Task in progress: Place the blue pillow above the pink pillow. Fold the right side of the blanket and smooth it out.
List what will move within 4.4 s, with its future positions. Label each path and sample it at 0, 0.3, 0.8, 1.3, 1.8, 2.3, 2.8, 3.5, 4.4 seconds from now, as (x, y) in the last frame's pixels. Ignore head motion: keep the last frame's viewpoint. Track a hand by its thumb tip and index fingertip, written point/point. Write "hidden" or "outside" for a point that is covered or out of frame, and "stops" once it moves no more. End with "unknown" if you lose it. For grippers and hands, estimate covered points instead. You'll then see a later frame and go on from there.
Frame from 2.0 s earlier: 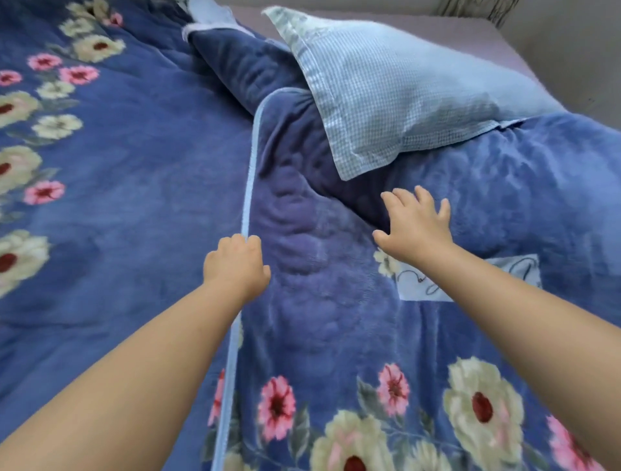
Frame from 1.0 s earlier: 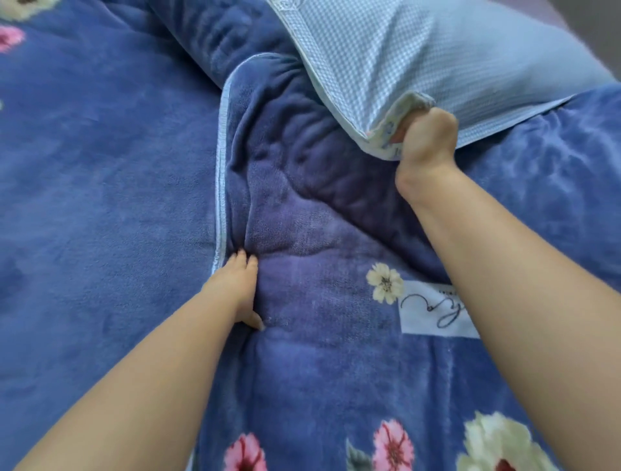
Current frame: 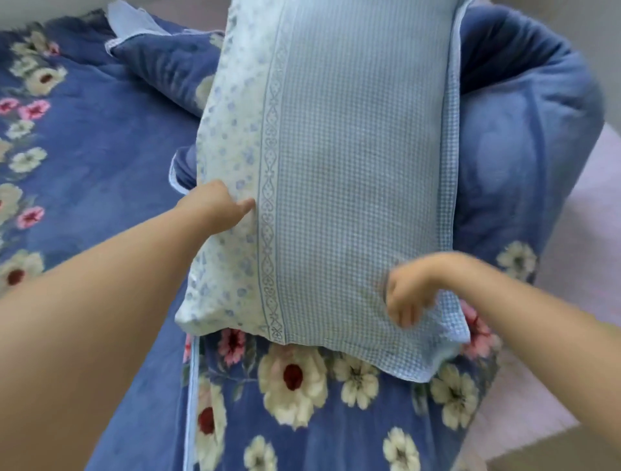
light blue checked pillow: (335, 155) (333, 155) (318, 169) (143, 283) outside outside outside outside outside
left hand: (252, 197)/(217, 191) (230, 169)/(209, 183) (179, 161)/(187, 176) outside unknown
right hand: (393, 321)/(403, 334) (384, 156)/(431, 157) (356, 144)/(392, 149) (13, 268)/(69, 246) outside outside outside outside outside

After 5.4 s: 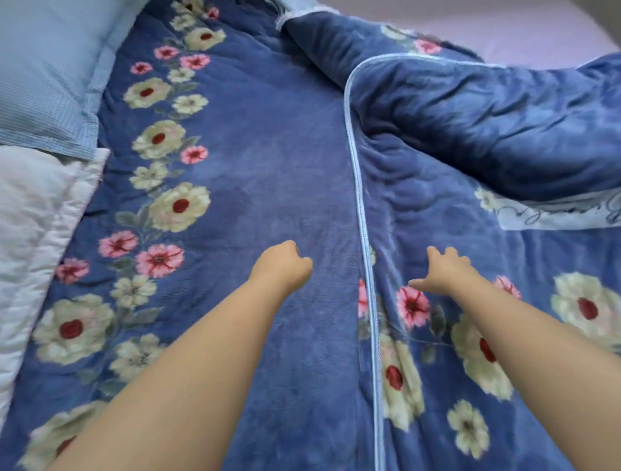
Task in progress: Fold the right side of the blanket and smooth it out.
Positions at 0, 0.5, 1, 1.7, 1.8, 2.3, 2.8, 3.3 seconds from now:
dark blue floral blanket: (349, 223) (395, 210) (419, 206) (426, 200) (428, 192) (444, 194) (456, 197) (613, 206)
left hand: (298, 258)/(290, 256) (359, 234)/(344, 231) (385, 193)/(374, 205) (407, 203)/(363, 211) (406, 206)/(361, 209) (408, 211)/(381, 208) (420, 223)/(415, 219) (614, 150)/(517, 147)
right hand: (407, 283)/(430, 257) (411, 255)/(432, 249) (426, 250)/(437, 248) (449, 155)/(459, 118) (462, 147)/(465, 130) (464, 168)/(480, 165) (466, 167)/(479, 167) outside

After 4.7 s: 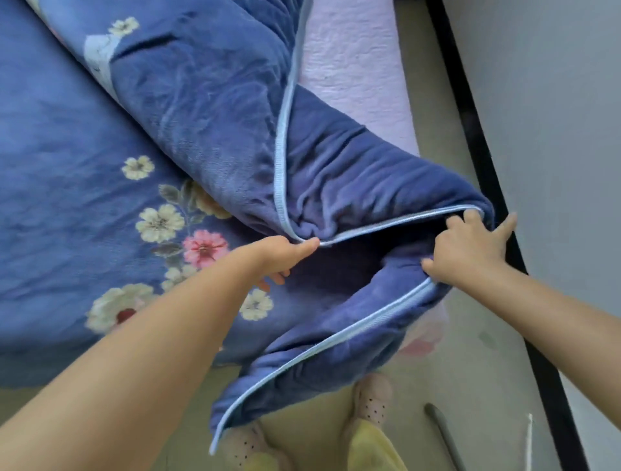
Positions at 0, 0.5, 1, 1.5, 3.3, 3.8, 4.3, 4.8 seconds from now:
dark blue floral blanket: (213, 175) (294, 172) (234, 100) (172, 81) (169, 72) outside outside outside
left hand: (319, 240)/(296, 259) (344, 184)/(348, 189) (341, 103)/(329, 135) (276, 105)/(240, 100) (256, 63)/(236, 87) outside outside outside
right hand: (428, 254)/(441, 245) (457, 279)/(472, 273) (456, 208)/(470, 226) (347, 100)/(345, 109) (271, 11)/(261, 16) outside outside outside

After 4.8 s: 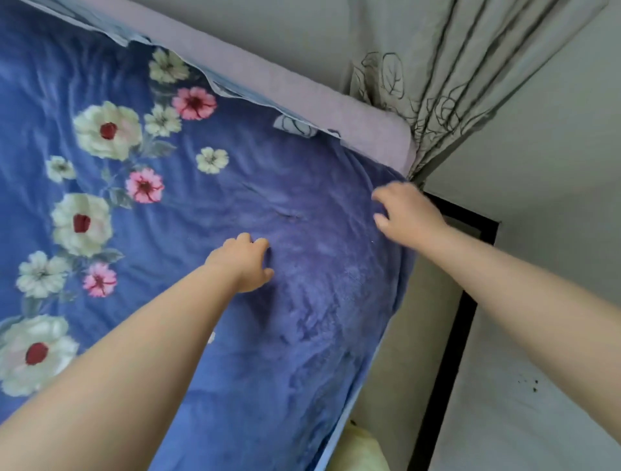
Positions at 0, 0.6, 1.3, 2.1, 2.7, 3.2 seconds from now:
dark blue floral blanket: (184, 233) (170, 204) outside stops
left hand: (271, 266)/(265, 241) (274, 187)/(257, 160) (198, 223)/(199, 208) outside (24, 195)/(6, 186) (11, 195)/(10, 189)
right hand: (375, 214)/(377, 200) (366, 135)/(379, 127) (345, 196)/(349, 181) (95, 195)/(101, 181) (72, 191)/(78, 181) (38, 177)/(43, 177)

